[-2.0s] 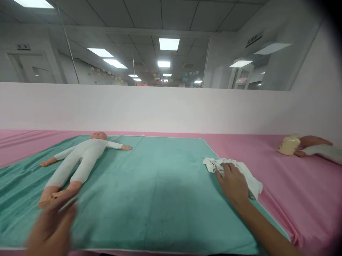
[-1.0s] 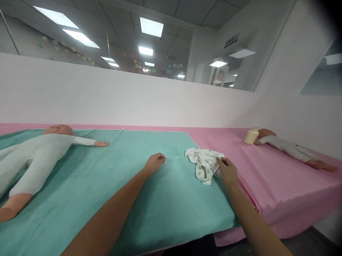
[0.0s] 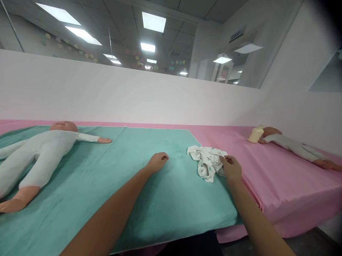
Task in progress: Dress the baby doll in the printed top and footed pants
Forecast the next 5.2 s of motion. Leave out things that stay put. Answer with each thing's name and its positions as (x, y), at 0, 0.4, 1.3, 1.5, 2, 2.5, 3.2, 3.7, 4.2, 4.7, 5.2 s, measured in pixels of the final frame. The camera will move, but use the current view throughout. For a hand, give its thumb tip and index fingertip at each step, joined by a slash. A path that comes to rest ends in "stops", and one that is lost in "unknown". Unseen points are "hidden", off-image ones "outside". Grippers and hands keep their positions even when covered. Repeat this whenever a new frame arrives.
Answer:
white printed baby top: (208, 161) (207, 157) (164, 153) (153, 149) (150, 160) (157, 168) (149, 154) (148, 150) (148, 154) (148, 153) (151, 157)
left hand: (165, 159)/(169, 161) (161, 150)/(162, 150) (154, 131)/(155, 130) (137, 116)/(141, 118) (81, 111)/(94, 111) (118, 135)/(112, 137) (131, 141)/(130, 138) (134, 170)/(137, 162) (126, 163)/(128, 165) (127, 163)/(128, 165) (113, 155)/(113, 154)
right hand: (221, 156)/(222, 157) (211, 136)/(210, 137) (143, 127)/(149, 129) (139, 118)/(149, 122) (164, 128)/(166, 127) (174, 137)/(177, 137) (163, 139)/(163, 136) (153, 170)/(149, 160) (171, 164)/(171, 165) (175, 161)/(175, 164) (182, 146)/(186, 146)

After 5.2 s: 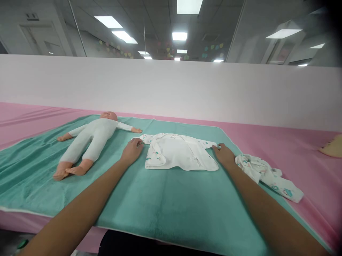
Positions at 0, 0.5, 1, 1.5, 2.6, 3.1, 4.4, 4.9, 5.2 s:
baby doll with white body: (98, 131) (98, 131) (98, 131) (98, 131) (99, 132) (98, 131) (182, 145) (179, 149) (179, 150)
white printed baby top: (177, 151) (178, 151) (179, 151) (178, 152) (163, 145) (163, 145) (157, 156) (158, 159) (159, 159)
left hand: (143, 145)/(143, 143) (140, 138)/(135, 136) (133, 135)/(134, 130) (145, 142)/(145, 138) (82, 129)/(88, 135) (84, 129)/(96, 132) (158, 133)/(157, 135) (157, 138)/(157, 139) (155, 136)/(154, 137)
right hand: (213, 146)/(217, 146) (216, 141)/(216, 139) (217, 139)/(215, 137) (200, 144)/(201, 141) (107, 129)/(109, 129) (103, 129)/(109, 124) (201, 147)/(198, 142) (166, 142)/(164, 134) (152, 147)/(155, 144)

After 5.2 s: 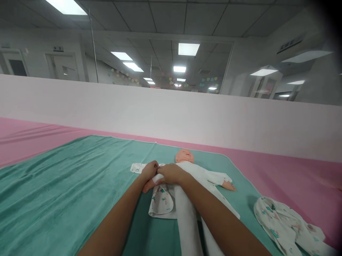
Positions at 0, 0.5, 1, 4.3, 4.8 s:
baby doll with white body: (187, 186) (197, 188) (200, 184) hidden (180, 188)
white printed baby top: (163, 197) (164, 189) (165, 185) (157, 182) (161, 181)
left hand: (160, 168)/(159, 169) (155, 164)/(154, 162) (159, 156)/(158, 155) (163, 155)/(161, 151) (175, 158)/(169, 165)
right hand: (157, 185)/(160, 180) (172, 170)/(177, 169) (170, 165)/(172, 165) unknown

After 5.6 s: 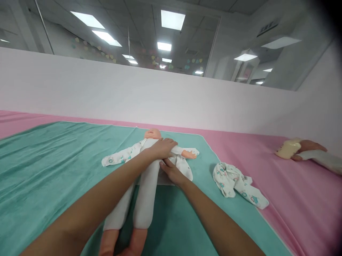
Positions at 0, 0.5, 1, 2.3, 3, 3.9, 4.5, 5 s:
baby doll with white body: (145, 160) (144, 161) (143, 160) (153, 164) stops
white printed baby top: (168, 166) (167, 167) (173, 164) (150, 156) (151, 159) (157, 161) stops
white printed footed pants: (236, 183) (236, 183) (236, 183) (236, 183) (236, 183) (229, 251) outside outside
left hand: (173, 156)/(177, 148) (172, 146)/(176, 144) (169, 149)/(172, 149) (138, 150)/(140, 149) (139, 154)/(138, 155) outside unknown
right hand: (161, 163)/(157, 153) (182, 157)/(185, 160) (200, 147)/(200, 152) (158, 175)/(159, 179) (190, 160)/(188, 164) outside unknown

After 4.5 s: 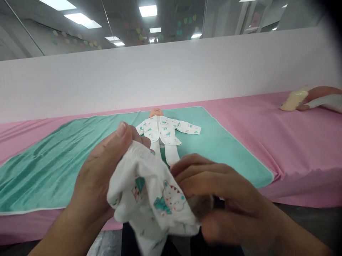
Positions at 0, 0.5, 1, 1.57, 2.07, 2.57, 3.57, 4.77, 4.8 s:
white printed footed pants: (151, 199) (180, 206) (174, 234) (175, 238) (176, 241) (163, 220) (171, 182) (170, 168) (170, 167)
left hand: (129, 123)/(128, 159) (172, 210)/(170, 206) (171, 203)/(173, 199) (176, 210)/(175, 209) (182, 220)/(177, 219) (157, 201)/(157, 201) (178, 176)/(177, 157) (166, 146)/(171, 144) (167, 147)/(170, 145)
right hand: (195, 220)/(180, 210) (176, 164)/(178, 174) (187, 237)/(182, 237) outside/(176, 242) unknown

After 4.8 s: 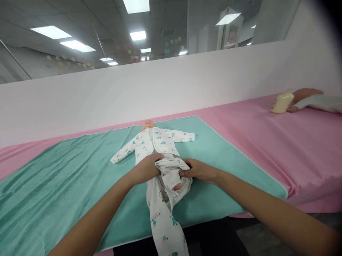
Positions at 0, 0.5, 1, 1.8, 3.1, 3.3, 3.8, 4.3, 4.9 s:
white printed footed pants: (168, 191) (168, 184) (167, 182) (166, 183) (154, 185) (150, 186) (150, 185) (148, 182) (149, 172)
left hand: (162, 168)/(166, 165) (165, 162)/(163, 165) (155, 166)/(159, 165) unknown
right hand: (180, 173)/(173, 167) (177, 167)/(178, 163) (177, 161)/(178, 158) (180, 154)/(175, 155) (156, 148)/(154, 150) (149, 163)/(149, 162) (150, 168)/(146, 166) (150, 164)/(146, 160) (151, 155)/(148, 156)

